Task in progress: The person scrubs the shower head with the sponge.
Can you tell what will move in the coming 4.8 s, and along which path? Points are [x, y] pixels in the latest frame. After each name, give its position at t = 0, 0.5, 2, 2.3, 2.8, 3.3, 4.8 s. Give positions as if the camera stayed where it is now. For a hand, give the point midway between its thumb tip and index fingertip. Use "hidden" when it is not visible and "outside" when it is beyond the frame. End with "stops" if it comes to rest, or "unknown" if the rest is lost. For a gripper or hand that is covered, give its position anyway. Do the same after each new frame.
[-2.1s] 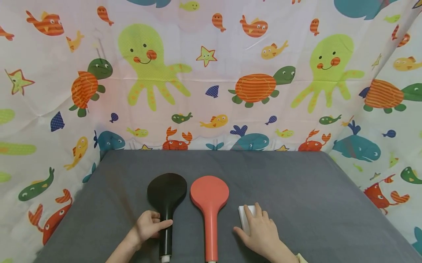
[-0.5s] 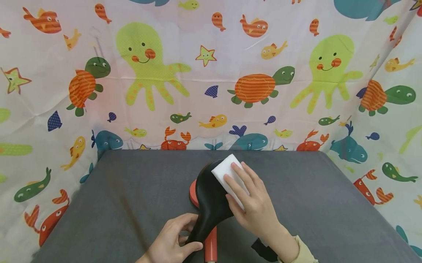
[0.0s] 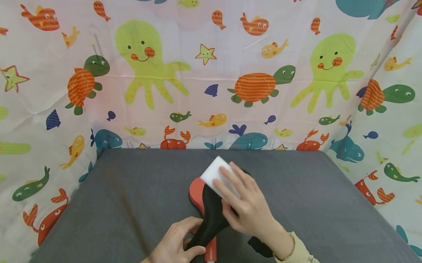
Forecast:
black shower head: [214, 212] [213, 183] [210, 181] [212, 200] [217, 186] [207, 198] [216, 199]
white sponge: [217, 175] [201, 203] [201, 202] [230, 163] [194, 204] [232, 171] [243, 161]
left hand: [210, 233] [206, 225] [206, 223] [210, 227] [209, 226] [205, 226] [205, 232]
right hand: [221, 190] [207, 213] [211, 211] [232, 175] [204, 214] [234, 181] [248, 163]

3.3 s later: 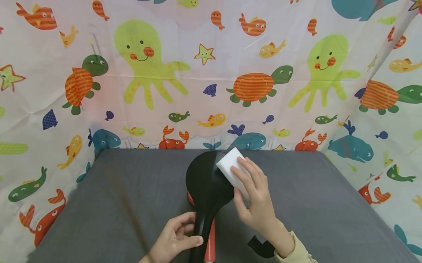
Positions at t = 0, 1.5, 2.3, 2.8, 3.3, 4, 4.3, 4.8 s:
black shower head: [208, 196] [217, 196] [201, 190] [216, 200] [223, 209] [213, 197] [214, 196] [204, 206]
white sponge: [233, 168] [243, 158] [226, 172] [245, 163] [242, 166] [231, 167] [244, 164] [212, 182]
left hand: [205, 223] [206, 229] [201, 218] [207, 226] [209, 229] [197, 216] stops
right hand: [234, 178] [248, 160] [228, 181] [250, 160] [247, 164] [238, 171] [245, 165] [217, 192]

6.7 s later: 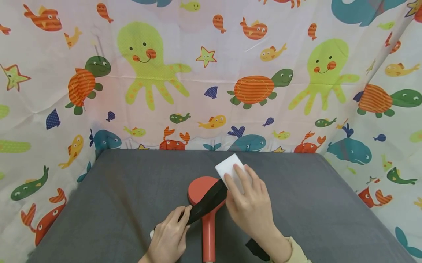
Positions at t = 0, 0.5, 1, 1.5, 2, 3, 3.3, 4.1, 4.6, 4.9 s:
black shower head: [210, 202] [206, 201] [211, 189] [207, 191] [200, 214] [195, 196] [195, 197] [203, 203] [203, 208] [202, 199]
white sponge: [231, 171] [219, 178] [251, 164] [227, 178] [203, 192] [210, 180] [218, 182] [224, 176] [205, 181] [226, 175]
left hand: [192, 217] [194, 214] [197, 213] [201, 217] [202, 224] [195, 214] [195, 213] [200, 221] [205, 224] [201, 218]
right hand: [228, 185] [222, 190] [252, 167] [224, 185] [206, 201] [213, 185] [218, 186] [222, 181] [208, 187] [226, 179]

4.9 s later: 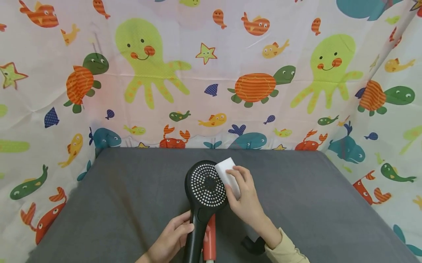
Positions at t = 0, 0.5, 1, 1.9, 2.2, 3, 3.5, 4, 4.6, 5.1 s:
black shower head: [203, 199] [186, 185] [182, 182] [176, 180] [179, 182] [184, 183] [171, 180] [176, 184] [179, 185] [167, 183]
white sponge: [228, 175] [198, 204] [194, 230] [189, 241] [193, 208] [200, 203] [196, 230] [199, 217] [194, 209] [185, 238]
left hand: [202, 218] [192, 204] [187, 202] [182, 198] [185, 202] [186, 206] [180, 199] [185, 203] [184, 210] [180, 197]
right hand: [227, 179] [200, 212] [199, 240] [195, 248] [197, 218] [201, 215] [200, 234] [200, 218] [195, 222] [189, 249]

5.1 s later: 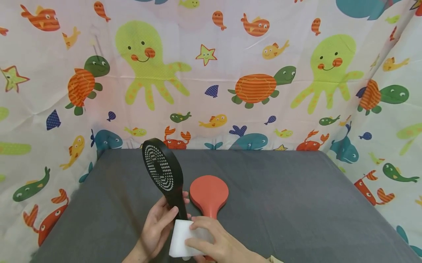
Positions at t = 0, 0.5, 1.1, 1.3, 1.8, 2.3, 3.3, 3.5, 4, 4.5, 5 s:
black shower head: [169, 184] [181, 184] [177, 185] [179, 184] [169, 183] [177, 182] [182, 184] [177, 181] [180, 186] stops
white sponge: [187, 238] [190, 217] [188, 226] [195, 198] [182, 248] [194, 191] [194, 204] [186, 244] [197, 199] [188, 242] [195, 213]
left hand: [181, 197] [185, 202] [187, 202] [191, 208] [179, 200] [188, 207] [185, 207] [182, 199] [189, 210] [185, 204] [185, 206]
right hand: [191, 249] [193, 227] [193, 235] [198, 207] [187, 256] [196, 203] [196, 214] [192, 253] [199, 210] [194, 248] [198, 220]

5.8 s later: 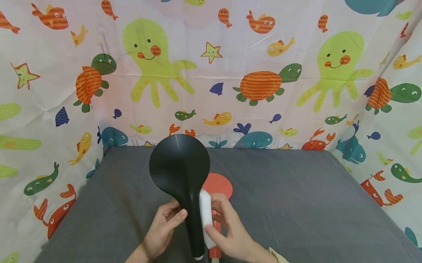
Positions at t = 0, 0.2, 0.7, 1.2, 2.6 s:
black shower head: [184, 183] [176, 179] [186, 186] [159, 177] [162, 181]
white sponge: [206, 217] [202, 236] [213, 198] [191, 235] [209, 227]
left hand: [192, 204] [185, 201] [193, 208] [174, 192] [175, 194]
right hand: [207, 209] [202, 232] [213, 194] [193, 247] [212, 233]

